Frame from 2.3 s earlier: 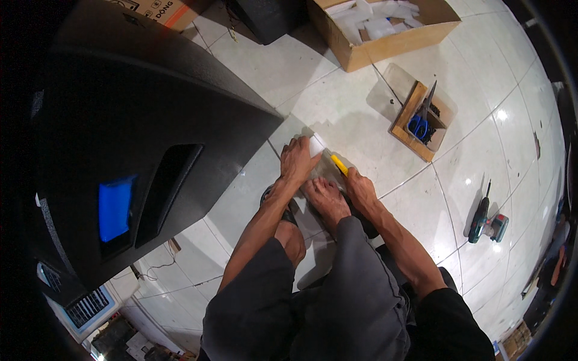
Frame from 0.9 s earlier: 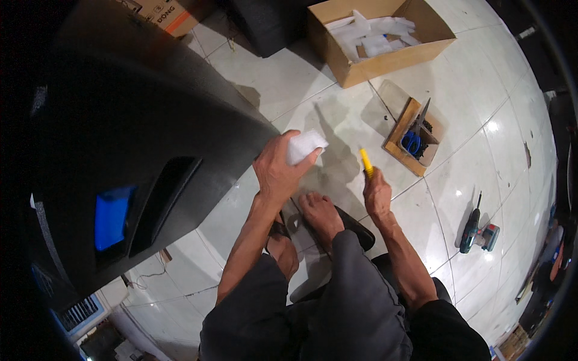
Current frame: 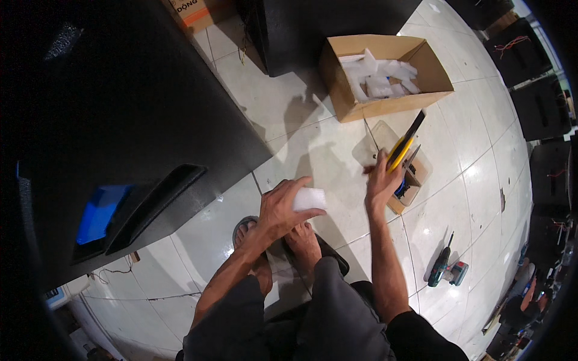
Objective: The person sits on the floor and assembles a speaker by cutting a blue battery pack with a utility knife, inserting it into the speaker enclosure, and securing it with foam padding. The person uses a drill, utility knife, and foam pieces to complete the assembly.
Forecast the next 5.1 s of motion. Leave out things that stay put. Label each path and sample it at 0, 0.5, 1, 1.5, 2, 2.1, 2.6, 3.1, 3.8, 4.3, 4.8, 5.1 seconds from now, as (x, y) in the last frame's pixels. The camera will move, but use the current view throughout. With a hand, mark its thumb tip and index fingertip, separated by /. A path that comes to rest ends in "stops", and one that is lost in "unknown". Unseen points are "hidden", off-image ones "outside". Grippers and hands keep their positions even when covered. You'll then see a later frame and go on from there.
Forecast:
yellow utility knife: (401, 150) (349, 197) (340, 201) stops
small white foam block: (309, 200) (280, 211) (133, 275) (94, 234) (98, 244) (97, 243) (97, 234) (93, 241) (88, 250) (86, 259) (86, 254) (87, 248)
blue battery pack: (101, 213) (101, 213) (101, 213) (101, 213) (101, 213) (101, 213) (101, 213) (101, 213) (111, 196) (107, 200) (106, 203) (101, 206)
left hand: (321, 215)/(308, 177) (286, 232)/(279, 196) (163, 288)/(134, 273) (128, 283)/(122, 272) (113, 265)/(55, 258) (105, 255)/(38, 239) (97, 242)/(40, 226) unknown
right hand: (382, 152)/(381, 156) (349, 207)/(359, 205) (204, 296)/(167, 232) (147, 253)/(139, 241) (130, 233)/(118, 221) (130, 232)/(121, 221) (120, 218)/(130, 217) (121, 216)/(127, 206) (134, 197)/(150, 151) (138, 200)/(144, 154) (139, 205)/(145, 154) (133, 210)/(138, 158)

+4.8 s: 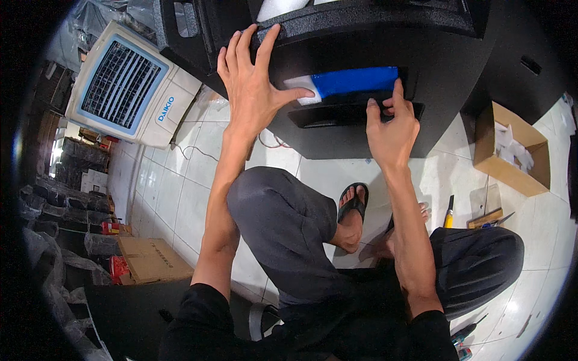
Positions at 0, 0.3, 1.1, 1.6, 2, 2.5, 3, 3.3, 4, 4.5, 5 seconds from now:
tapered white foam block: outside outside outside outside outside outside outside outside hidden (486, 185) (455, 190)
blue battery pack: (355, 81) (352, 79) (364, 79) (363, 74) (367, 80) (360, 78) (378, 84) (372, 84) (370, 82) (356, 79) (356, 79)
left hand: (307, 87)/(279, 31) (301, 89)/(274, 35) (297, 91)/(261, 29) (329, 119)/(341, 85) (337, 92)/(343, 68) (344, 88)/(351, 64) (362, 100)/(375, 78) (355, 102)/(366, 80) (348, 102)/(361, 74) (410, 157)/(416, 135) (437, 191)/(446, 166)
right hand: (374, 103)/(399, 83) (370, 101)/(396, 81) (365, 101)/(395, 80) (363, 103)/(394, 80) (366, 109)/(399, 83) (412, 102)/(413, 90) (525, 50)/(527, 32) outside unknown

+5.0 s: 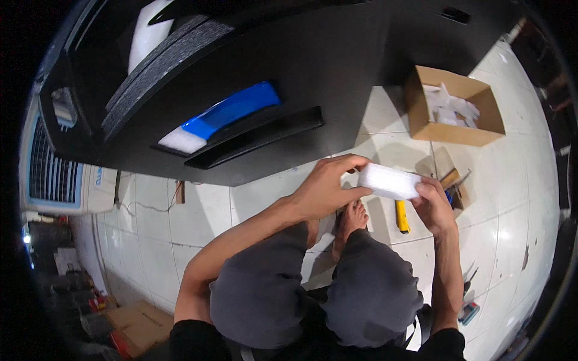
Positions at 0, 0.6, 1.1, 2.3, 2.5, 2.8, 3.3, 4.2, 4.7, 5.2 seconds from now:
yellow utility knife: (401, 215) (401, 215) (401, 215) (401, 215) (401, 215) (401, 215) (405, 205) (382, 203) stops
tapered white foam block: (390, 181) (331, 127) (314, 107) (354, 171) (363, 172) (372, 169) (371, 177) stops
left hand: (366, 193)/(370, 162) (297, 130)/(306, 123) (288, 130)/(307, 121) (341, 200)/(344, 146) (358, 193)/(362, 157) (367, 178)/(365, 160) (367, 186)/(365, 171) (368, 185)/(363, 173) stops
right hand: (416, 186)/(401, 177) (320, 173)/(344, 154) (311, 146)/(326, 117) (368, 195)/(374, 172) (376, 197)/(381, 176) (391, 201)/(407, 179) (398, 218)/(403, 213) (377, 214)/(385, 211) stops

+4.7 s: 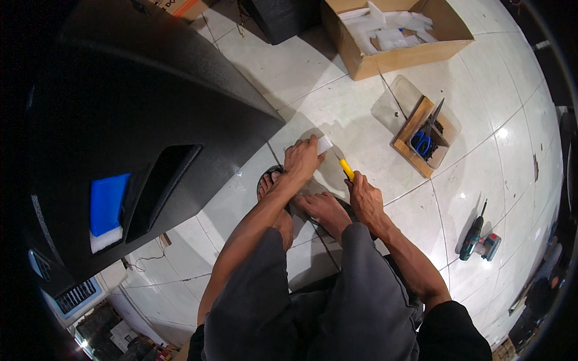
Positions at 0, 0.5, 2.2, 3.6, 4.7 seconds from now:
yellow utility knife: (346, 169) (346, 169) (343, 169) (342, 165) (404, 50)
tapered white foam block: (323, 144) (323, 144) (319, 147) (325, 143) (307, 150)
right hand: (346, 184)/(355, 178) (346, 184)/(355, 180) (348, 182)/(351, 178) (351, 185)/(354, 180) (374, 64)/(380, 65)

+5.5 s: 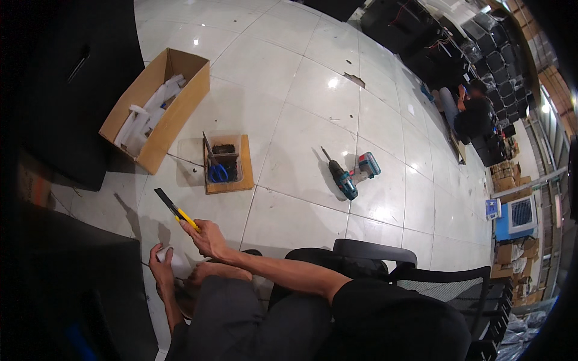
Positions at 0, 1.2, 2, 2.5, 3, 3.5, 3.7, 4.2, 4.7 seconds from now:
yellow utility knife: (183, 217) (204, 224) (199, 232) (204, 232) (201, 240) (202, 243) (201, 245) (204, 239) (204, 230)
tapered white foam block: (175, 262) (168, 257) (178, 243) (179, 241) (179, 241) (179, 243) (178, 245) (180, 243) (180, 232)
left hand: (169, 250)/(161, 244) (166, 259)/(155, 253) (194, 247)/(164, 238) (193, 248)/(161, 237) (192, 251)/(166, 243) (192, 252)/(167, 245) (192, 253)/(167, 246) (193, 251)/(169, 243) (196, 244)/(172, 238)
right hand: (183, 221)/(194, 236) (206, 231)/(212, 240) (203, 241)/(206, 243) (210, 242)/(216, 240) (210, 248)/(211, 240) (213, 250)/(213, 244) (213, 252)/(212, 246) (213, 242)/(216, 242) (211, 237)/(214, 232)

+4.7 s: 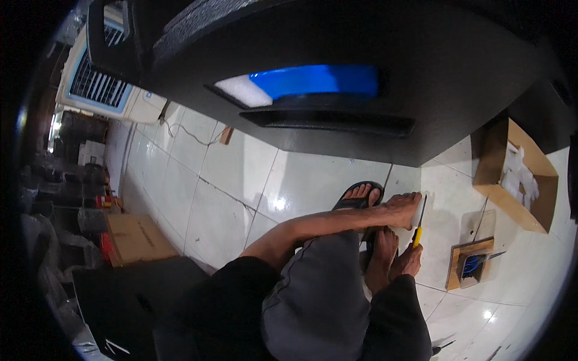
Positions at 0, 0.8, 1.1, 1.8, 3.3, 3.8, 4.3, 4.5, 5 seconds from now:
yellow utility knife: (417, 236) (415, 236) (413, 237) (414, 237) (403, 239) stops
tapered white foam block: (420, 211) (417, 209) (415, 212) (415, 211) (409, 209) stops
left hand: (406, 229)/(414, 200) (407, 227)/(415, 198) (405, 227)/(414, 195) (408, 228)/(416, 193) (403, 225)/(408, 194) (403, 221)/(409, 190) stops
right hand: (410, 245)/(414, 246) (409, 246)/(411, 247) (406, 246)/(410, 249) (406, 246)/(410, 249) (397, 251)/(400, 256) (395, 246)/(400, 254) (395, 248)/(399, 251) stops

